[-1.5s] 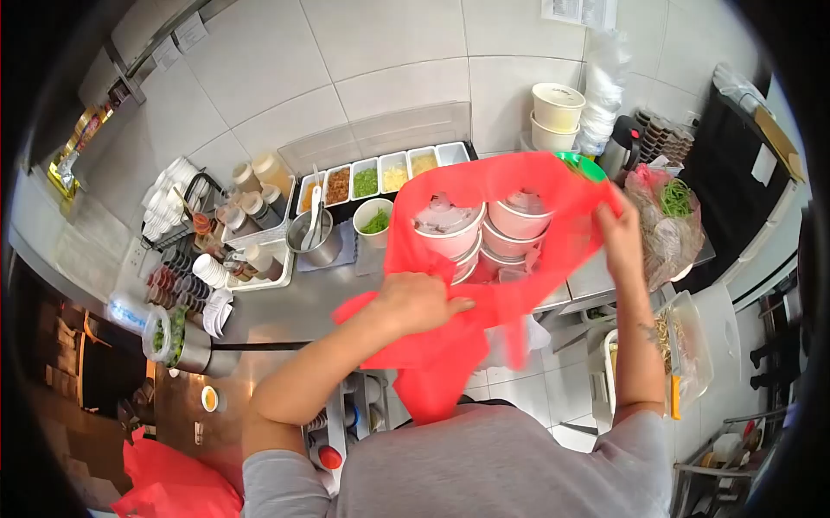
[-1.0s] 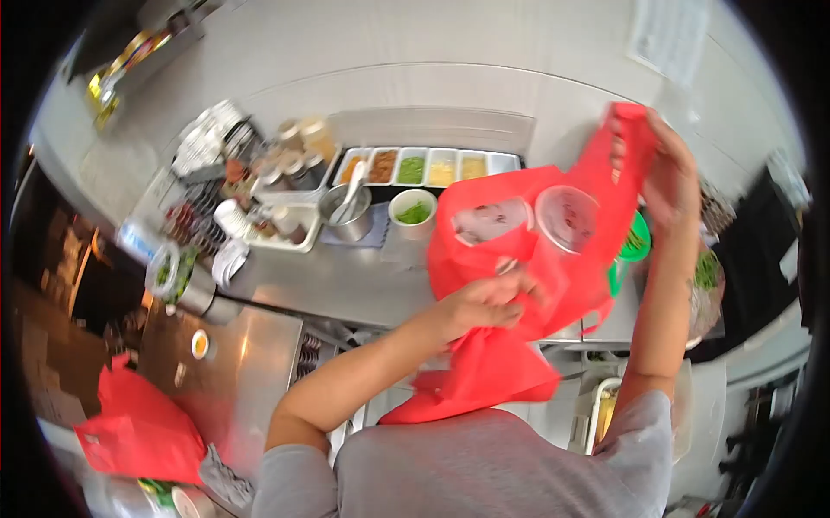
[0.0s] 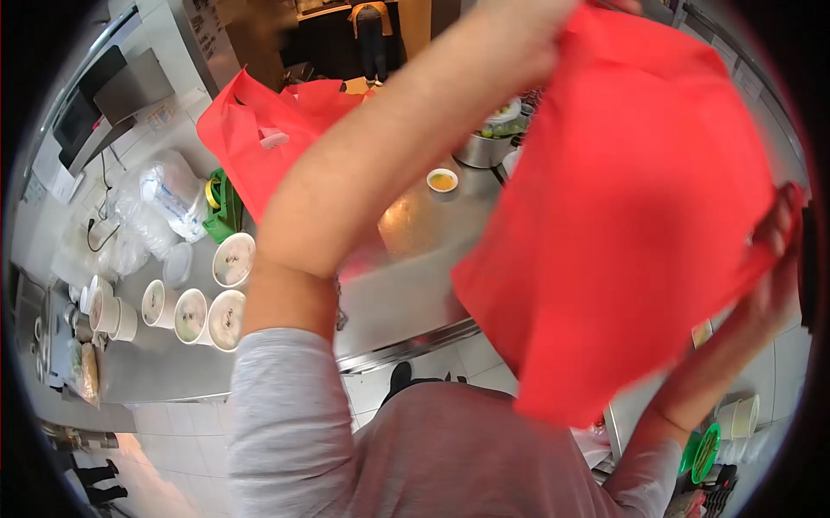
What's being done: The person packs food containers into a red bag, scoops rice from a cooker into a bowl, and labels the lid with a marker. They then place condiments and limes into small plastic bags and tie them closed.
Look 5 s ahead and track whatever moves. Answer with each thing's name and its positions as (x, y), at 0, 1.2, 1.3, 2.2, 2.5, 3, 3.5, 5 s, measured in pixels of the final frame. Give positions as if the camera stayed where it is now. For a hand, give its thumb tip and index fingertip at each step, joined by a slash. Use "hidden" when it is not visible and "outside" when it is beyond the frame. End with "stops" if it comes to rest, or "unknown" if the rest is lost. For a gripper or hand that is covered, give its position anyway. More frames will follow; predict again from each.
red bag packed with containers: (642, 194) (372, 157) (377, 165) (358, 173) stops
large empty red bag: (571, 337) (319, 103) (306, 89) (437, 337) (446, 353) (364, 371) (411, 357) (389, 348)
gray cleaning cloth: (319, 290) (319, 290) (319, 290) (319, 290) (383, 304) (343, 280) stops
left hand: outside/(636, 2) outside outside (333, 273)/(335, 263) (365, 299)/(369, 280) (402, 340)/(406, 345) (413, 331)/(420, 329) (280, 344)/(289, 356)

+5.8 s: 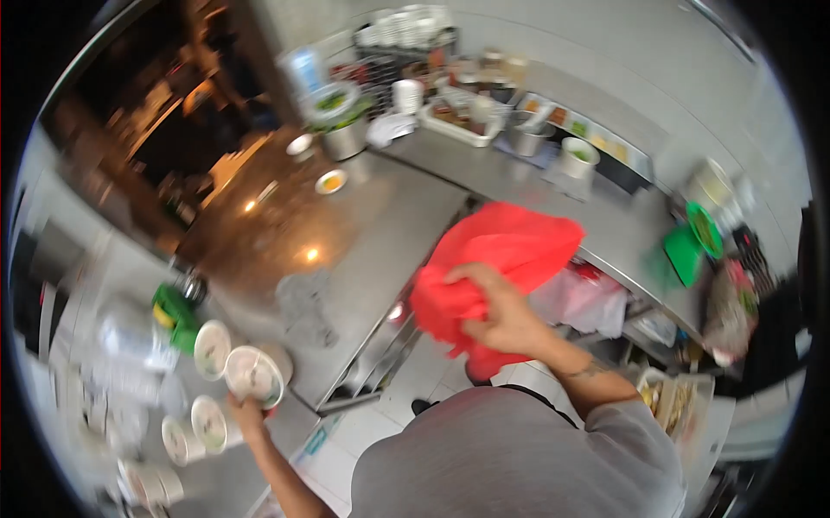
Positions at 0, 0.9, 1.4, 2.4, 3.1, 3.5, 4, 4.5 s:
large empty red bag: (493, 265) (503, 288) (550, 307) hidden hidden hidden hidden hidden
small red bag: hidden hidden hidden hidden (596, 278) (632, 283) (570, 352) (564, 348)
left hand: (251, 397)/(236, 383) (505, 298)/(514, 289) (531, 263)/(532, 259) (555, 264)/(553, 254) (595, 288)/(600, 268) (657, 281)/(663, 276) (551, 348)/(543, 344) (542, 308)/(529, 306)
right hand: (469, 322)/(454, 283) (567, 281)/(568, 271) (577, 276)/(577, 272) (574, 276)/(573, 272) (610, 260)/(612, 265) (645, 263)/(641, 270) (606, 345)/(591, 338) (600, 314)/(578, 324)

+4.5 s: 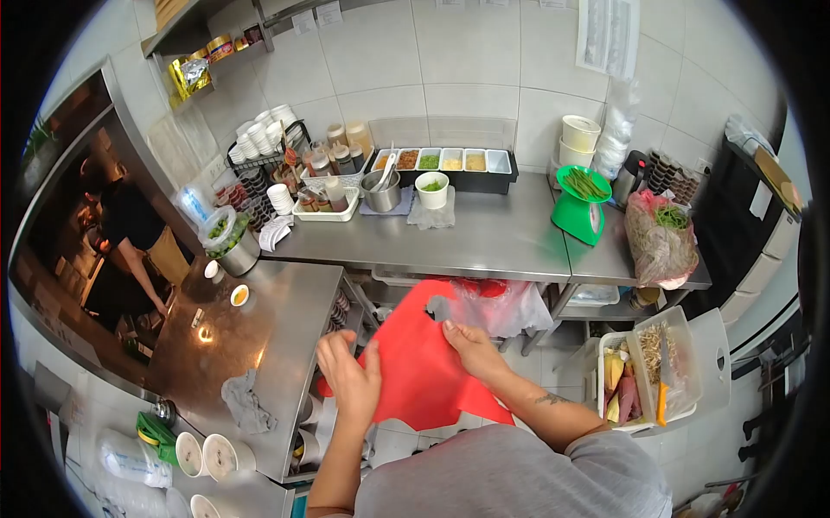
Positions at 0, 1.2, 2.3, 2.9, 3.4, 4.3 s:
small red bag: (418, 369) (384, 416) (222, 406) (188, 427) (195, 438) (167, 387)
lidded white food container: (226, 457) (226, 457) (226, 457) (210, 455) (119, 441) (172, 392)
left hand: (375, 343)/(363, 346) (374, 372)/(366, 367) (223, 442)/(216, 436) (204, 466)/(212, 467) (123, 461)/(115, 454) (159, 397)/(157, 387)
right hand: (443, 327)/(432, 343) (398, 381)/(386, 347) (209, 351)/(210, 349) (172, 407)/(170, 406) (162, 401)/(166, 407) (156, 340)/(155, 340)

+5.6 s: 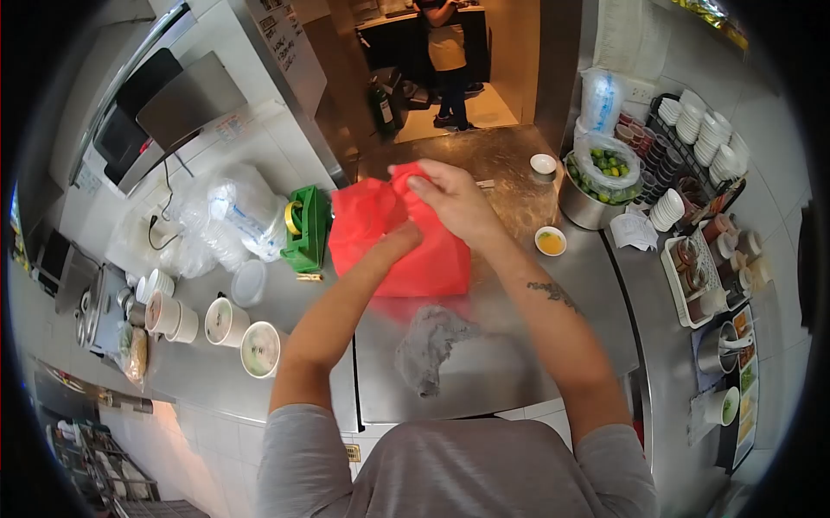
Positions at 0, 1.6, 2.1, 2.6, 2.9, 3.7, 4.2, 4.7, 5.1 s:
small red bag: (402, 246) (383, 241) (376, 239) (389, 248) (382, 250) (400, 174) (402, 133) (456, 59) (456, 59)
gray cleaning cloth: (431, 347) (431, 347) (431, 347) (431, 347) (431, 347) (431, 347) (431, 347) (446, 334) (490, 333)
lidded white food container: (263, 350) (420, 218) (409, 223) (409, 223) (409, 223) (428, 150) (418, 109) hidden hidden
lidded white food container: (226, 321) (226, 321) (228, 323) (304, 192) (346, 237) (362, 168) (377, 121) hidden hidden
left hand: (417, 232)/(422, 214) (401, 221)/(398, 208) (215, 333)/(215, 332) (273, 213)/(282, 202) (324, 218)/(332, 198) (333, 121)/(322, 122) (361, 102)/(361, 100) (444, 365)/(462, 331) (499, 343)/(505, 317)
right hand: (413, 176)/(401, 170) (439, 175)/(441, 155) (433, 202)/(444, 174) (444, 178)/(442, 162) (446, 194)/(437, 180) (453, 58)/(442, 63) (437, 67)/(440, 71) (559, 151)/(555, 139) (470, 235)/(466, 224)

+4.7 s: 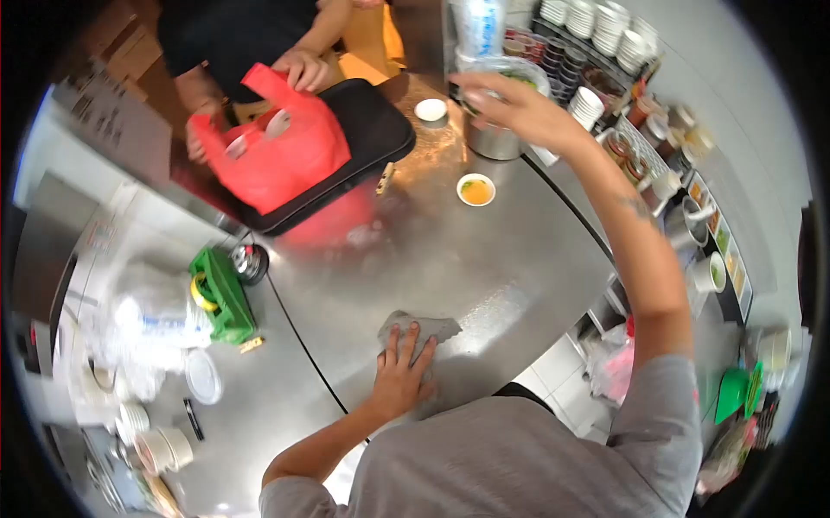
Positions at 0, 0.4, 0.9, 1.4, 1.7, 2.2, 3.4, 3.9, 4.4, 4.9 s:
gray cleaning cloth: (415, 339) (460, 314) (264, 418) hidden hidden hidden (246, 430) (287, 470) (233, 513) (178, 500)
paper order ticket: hidden hidden hidden hidden hidden (721, 90) (325, 188) hidden hidden hidden
left hand: (430, 372)/(431, 332) (472, 322)/(467, 294) (274, 414)/(248, 398) (390, 315)/(376, 295) (595, 273)/(591, 253) (698, 133)/(683, 118) (297, 314)/(290, 309) (334, 419)/(313, 405) (250, 485)/(226, 476) (177, 481)/(172, 482)
right hand: (465, 96)/(451, 82) (392, 232)/(381, 219) (347, 239)/(351, 231) (765, 126)/(762, 113) unknown

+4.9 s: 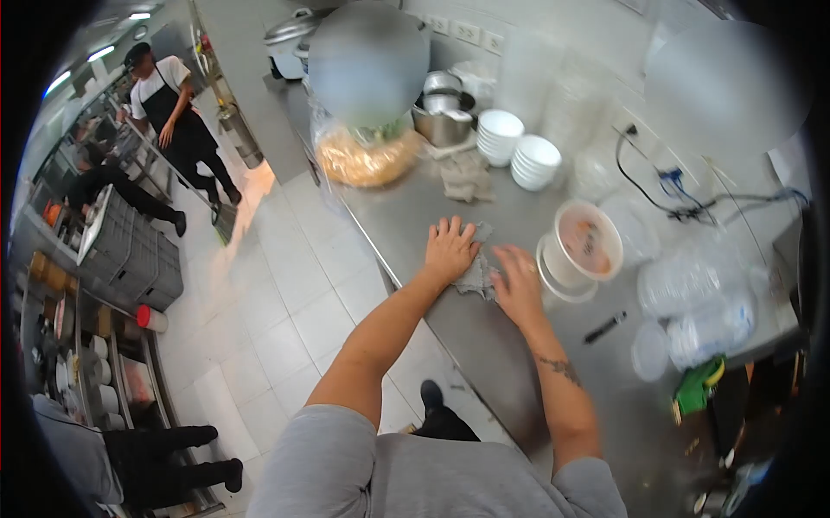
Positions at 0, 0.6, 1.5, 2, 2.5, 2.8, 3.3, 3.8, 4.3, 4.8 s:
gray cleaning cloth: (473, 263) (388, 222) hidden hidden hidden hidden hidden hidden hidden hidden
empty white paper bowl: hidden hidden hidden hidden hidden hidden hidden hidden (92, 194) (198, 118)
left hand: (474, 243)/(465, 228) (405, 218)/(397, 202) (70, 353)/(75, 357) unknown
right hand: (500, 277)/(503, 255) (289, 222)/(284, 212) (50, 309)/(48, 310) (37, 317)/(34, 317) (34, 277)/(32, 277) (41, 273)/(40, 273) (49, 282)/(48, 282) (60, 267)/(61, 266) (93, 192)/(103, 189) (196, 114)/(206, 113)

